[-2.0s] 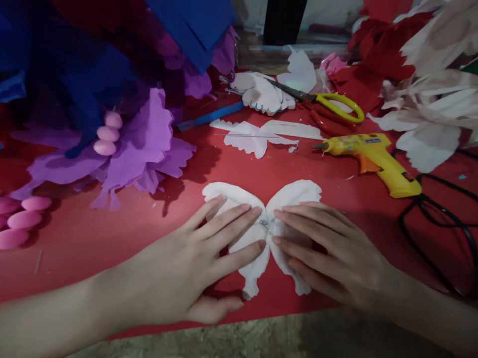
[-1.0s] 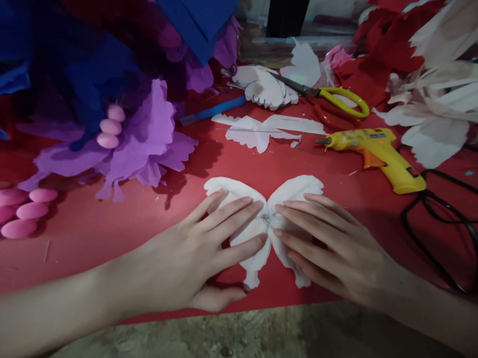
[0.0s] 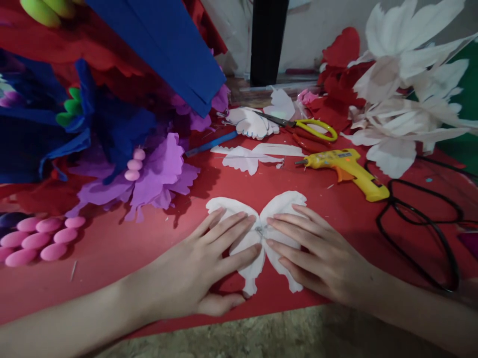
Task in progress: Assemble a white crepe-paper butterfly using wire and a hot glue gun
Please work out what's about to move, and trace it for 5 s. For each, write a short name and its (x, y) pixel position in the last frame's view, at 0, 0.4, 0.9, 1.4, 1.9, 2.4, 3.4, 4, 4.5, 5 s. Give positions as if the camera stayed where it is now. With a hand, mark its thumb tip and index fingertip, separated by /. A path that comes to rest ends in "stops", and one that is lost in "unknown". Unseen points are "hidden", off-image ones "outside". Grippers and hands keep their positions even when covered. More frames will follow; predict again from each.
white crepe-paper butterfly: (261, 230) (260, 228) (261, 228) (260, 228) (260, 229) (259, 227) (264, 217) stops
left hand: (245, 293)/(259, 251) (242, 301)/(261, 250) (243, 292)/(259, 250) (249, 301)/(259, 249) (246, 300)/(259, 251) (246, 292)/(259, 249) (252, 269)/(263, 235) (252, 273)/(264, 238) (250, 276)/(262, 236) (249, 268)/(254, 232)
right hand: (285, 256)/(267, 247) (284, 255)/(267, 245) (287, 256)/(267, 245) (285, 255)/(266, 244) (285, 257)/(265, 245) (283, 255)/(267, 245) (289, 244)/(270, 234) (282, 240)/(268, 231) (286, 243)/(274, 234) (291, 242)/(277, 235)

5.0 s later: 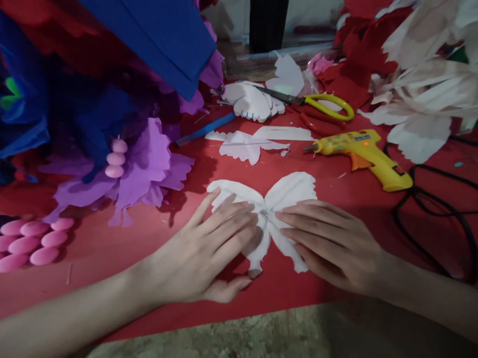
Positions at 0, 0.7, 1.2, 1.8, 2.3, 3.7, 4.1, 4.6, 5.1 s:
left hand: (251, 272)/(256, 231) (254, 268)/(256, 232) (252, 269)/(265, 237) (251, 267)/(263, 238) (253, 268)/(264, 238) (254, 273)/(264, 238) (252, 262)/(256, 225) (251, 265)/(261, 235) (250, 268)/(259, 236)
right hand: (299, 244)/(282, 235) (298, 241)/(281, 233) (297, 245)/(276, 234) (295, 245)/(272, 234) (299, 243)/(278, 234) (291, 243)/(272, 213) (308, 230)/(292, 216) (309, 236)/(294, 233) (301, 235)/(291, 230)

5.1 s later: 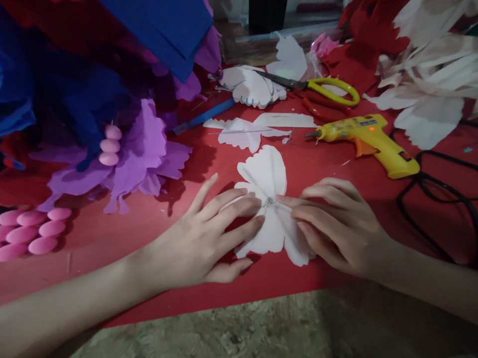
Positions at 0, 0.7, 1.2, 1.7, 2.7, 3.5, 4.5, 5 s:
white crepe-paper butterfly: (270, 202) (269, 204) (269, 205) (272, 206) (270, 203) (273, 212) stops
left hand: (250, 255)/(259, 224) (251, 255)/(259, 224) (250, 254)/(258, 225) (253, 256)/(267, 229) (252, 258)/(259, 231) (254, 264)/(268, 233) stops
right hand: (303, 221)/(292, 217) (306, 242)/(296, 239) (309, 247)/(297, 246) (302, 225)/(292, 223) (296, 223)/(288, 217) (294, 225)/(282, 221) (295, 224)/(285, 223) (302, 245)/(287, 238)

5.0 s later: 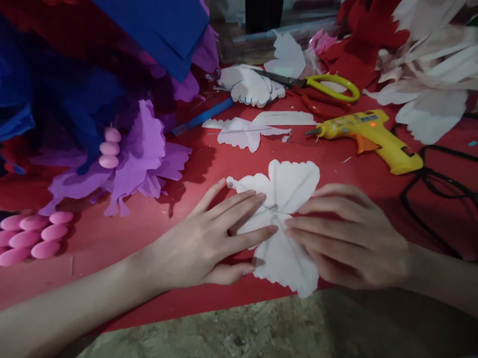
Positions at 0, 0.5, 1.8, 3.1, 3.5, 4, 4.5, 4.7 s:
white crepe-paper butterfly: (275, 212) (276, 198) (284, 233) (270, 210) stops
left hand: (256, 261)/(271, 230) (253, 249)/(254, 197) (256, 275)/(265, 248) (253, 247)/(259, 217) (254, 248)/(262, 222) (256, 257)/(264, 233) (260, 270)/(265, 233) (259, 266)/(266, 233)
right hand: (305, 243)/(289, 237) (309, 233)/(297, 226) (314, 207)/(319, 211) (309, 217)/(286, 211) (309, 235)/(284, 226) (308, 232)/(282, 228) (305, 233)/(284, 228) (305, 237)/(283, 228)

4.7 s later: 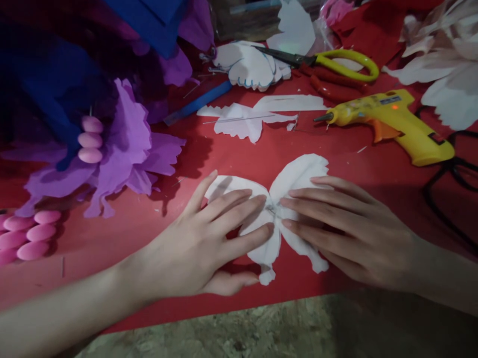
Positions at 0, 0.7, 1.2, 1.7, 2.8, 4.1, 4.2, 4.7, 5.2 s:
white crepe-paper butterfly: (273, 209) (273, 209) (273, 209) (271, 210) (272, 211) (266, 233) (263, 235) (262, 248) (267, 254)
left hand: (259, 272)/(268, 234) (263, 299)/(262, 226) (263, 296)/(265, 224) (256, 290)/(264, 238) (259, 282)/(265, 240) (232, 216)/(246, 188) (231, 215)/(246, 191) (233, 203)/(233, 209) (232, 207)/(227, 214)
right hand: (312, 239)/(286, 228) (309, 237)/(284, 229) (308, 236)/(284, 229) (311, 239)/(289, 230) (312, 238)/(287, 230) (305, 208)/(298, 173) (302, 213)/(295, 178) (309, 195)/(305, 197) (328, 198)/(308, 170)

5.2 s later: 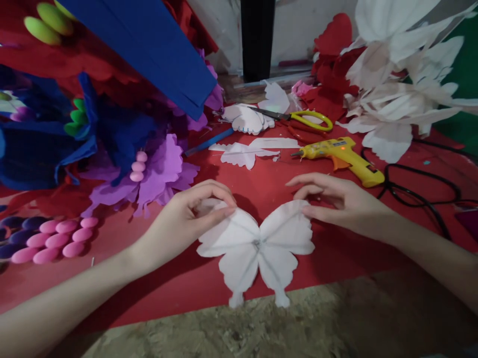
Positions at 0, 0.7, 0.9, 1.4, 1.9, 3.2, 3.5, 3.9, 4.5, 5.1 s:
white crepe-paper butterfly: (258, 244) (272, 204) (271, 210) (273, 205) (274, 222) (272, 223) (274, 226) (273, 221) (268, 215) (270, 211)
left hand: (235, 208)/(231, 214) (249, 221)/(252, 209) (259, 229)/(261, 230) (262, 216)/(260, 224) (262, 224)/(267, 239) (268, 230)/(278, 236) (269, 231)/(275, 238) (267, 226)/(279, 225) (260, 221)/(256, 225) (256, 221)/(253, 227)
right hand: (297, 205)/(287, 188) (304, 196)/(294, 188) (298, 186)/(293, 189) (289, 198)/(284, 207) (280, 222)/(274, 233) (282, 217)/(295, 240) (284, 219)/(302, 236) (282, 221)/(306, 242) (284, 207)/(316, 236) (274, 206)/(287, 213)

